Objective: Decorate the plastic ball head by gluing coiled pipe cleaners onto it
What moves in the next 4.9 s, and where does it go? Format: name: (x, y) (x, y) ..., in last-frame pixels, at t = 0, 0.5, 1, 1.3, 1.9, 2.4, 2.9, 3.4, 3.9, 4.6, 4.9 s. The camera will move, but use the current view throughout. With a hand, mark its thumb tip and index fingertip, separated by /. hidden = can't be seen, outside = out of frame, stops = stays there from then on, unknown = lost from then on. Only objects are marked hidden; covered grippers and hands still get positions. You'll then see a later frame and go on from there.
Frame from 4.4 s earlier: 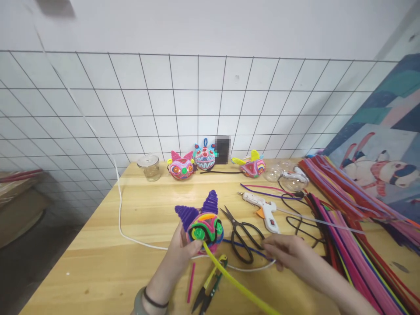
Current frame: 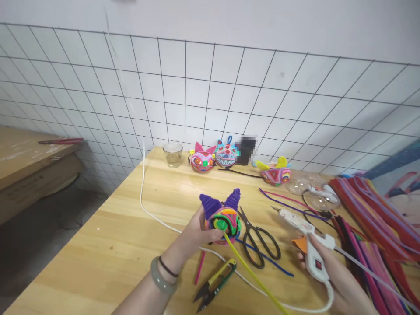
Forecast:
decorated ball head with purple ears: (224, 222) (226, 225) (226, 228) (228, 232) (230, 237) (230, 243) (232, 247) (232, 250) (232, 250) (225, 228) (220, 220)
yellow pipe cleaner: (253, 277) (255, 278) (238, 252) (237, 248) (240, 253) (237, 258) (239, 262) (238, 263) (240, 265) (258, 223) (248, 207)
left hand: (225, 234)/(223, 208) (229, 237)/(225, 212) (233, 241)/(228, 215) (235, 244)/(232, 218) (236, 251)/(236, 224) (237, 257)/(240, 230) (239, 266)/(246, 235) (240, 272)/(244, 235) (239, 273)/(246, 239) (233, 243)/(229, 215) (228, 228)/(221, 210)

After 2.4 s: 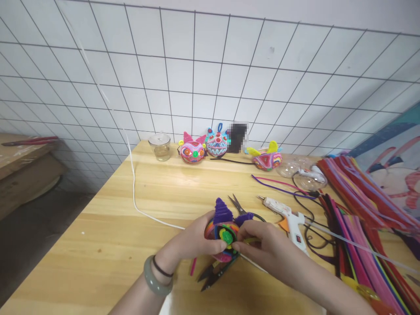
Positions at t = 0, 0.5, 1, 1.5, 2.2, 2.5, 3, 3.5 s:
decorated ball head with purple ears: (223, 234) (225, 237) (225, 240) (226, 240) (217, 218) (212, 211) stops
yellow pipe cleaner: (231, 247) (233, 250) (232, 251) (234, 254) (251, 210) (240, 196) (249, 195) (255, 197)
left hand: (230, 247)/(233, 219) (232, 257)/(238, 223) (233, 261)/(237, 224) (233, 262)/(239, 228) (226, 233)/(221, 205) (220, 219)/(213, 201) (222, 222)/(213, 199) (226, 224)/(215, 200)
right hand: (236, 244)/(240, 250) (238, 247)/(240, 253) (238, 250)/(241, 257) (241, 250)/(239, 255) (266, 258)/(259, 248) (276, 249)/(275, 253) (284, 225)/(294, 240) (282, 226)/(296, 242)

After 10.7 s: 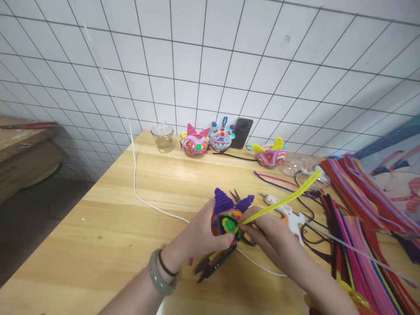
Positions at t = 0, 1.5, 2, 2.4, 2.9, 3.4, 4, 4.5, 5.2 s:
decorated ball head with purple ears: (229, 222) (228, 226) (227, 228) (232, 229) (226, 226) (221, 217) (212, 206) (214, 207) (218, 215)
yellow pipe cleaner: (282, 202) (261, 198) (256, 194) (256, 193) (250, 196) (241, 186) (226, 174) (230, 174) (242, 183)
black scissors: (238, 200) (238, 200) (238, 200) (238, 200) (238, 200) (238, 200) (249, 216) (264, 236) (253, 232)
left hand: (232, 237)/(234, 206) (237, 240)/(237, 210) (235, 243)/(238, 211) (236, 232)/(241, 209) (234, 239)/(237, 213) (229, 223)/(224, 202) (221, 210)/(213, 192) (222, 211)/(216, 195) (225, 225)/(227, 203)
right hand: (242, 225)/(238, 228) (241, 228)/(234, 231) (240, 230)/(234, 234) (242, 229)/(234, 232) (237, 231)/(231, 234) (269, 232)/(262, 229) (260, 228)/(252, 217) (255, 241)/(251, 215) (251, 232)/(240, 214)

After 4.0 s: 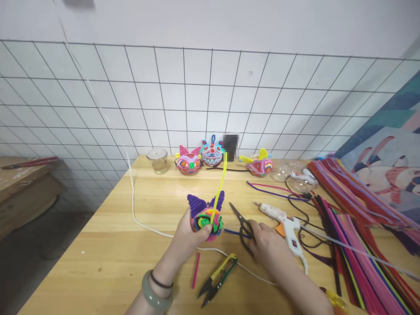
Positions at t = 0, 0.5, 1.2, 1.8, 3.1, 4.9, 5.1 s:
decorated ball head with purple ears: (207, 221) (209, 222) (212, 230) (216, 231) (207, 218) (208, 218) (204, 215)
yellow pipe cleaner: (220, 188) (224, 188) (236, 195) (272, 215) (247, 194) stops
black scissors: (245, 227) (256, 244) (246, 240) (248, 244) (254, 228) stops
left hand: (215, 224)/(208, 208) (215, 225)/(210, 210) (218, 239)/(220, 217) (223, 239)/(223, 215) (215, 224)/(208, 206) (198, 208)/(207, 205) (205, 210)/(200, 205)
right hand: (259, 238)/(250, 228) (252, 252)/(245, 226) (248, 243)/(235, 226) (248, 243)/(235, 228) (240, 233)/(227, 219) (229, 239)/(213, 218) (222, 247)/(208, 220)

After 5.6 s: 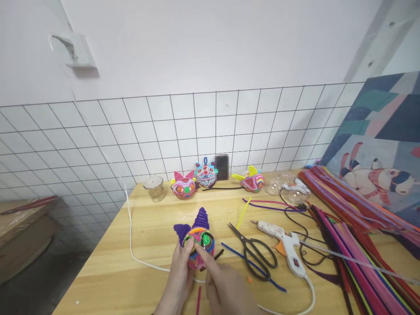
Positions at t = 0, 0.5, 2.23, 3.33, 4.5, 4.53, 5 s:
decorated ball head with purple ears: (198, 243) (197, 247) (194, 243) (210, 256) (212, 252) (213, 252) (219, 245)
left hand: (195, 235)/(197, 233) (199, 242)/(197, 234) (187, 232)/(196, 231) (213, 255)/(213, 237) (188, 236)/(209, 230) (189, 236)/(209, 230) (192, 236)/(211, 231)
right hand: (214, 278)/(197, 244) (210, 244)/(205, 250) unknown

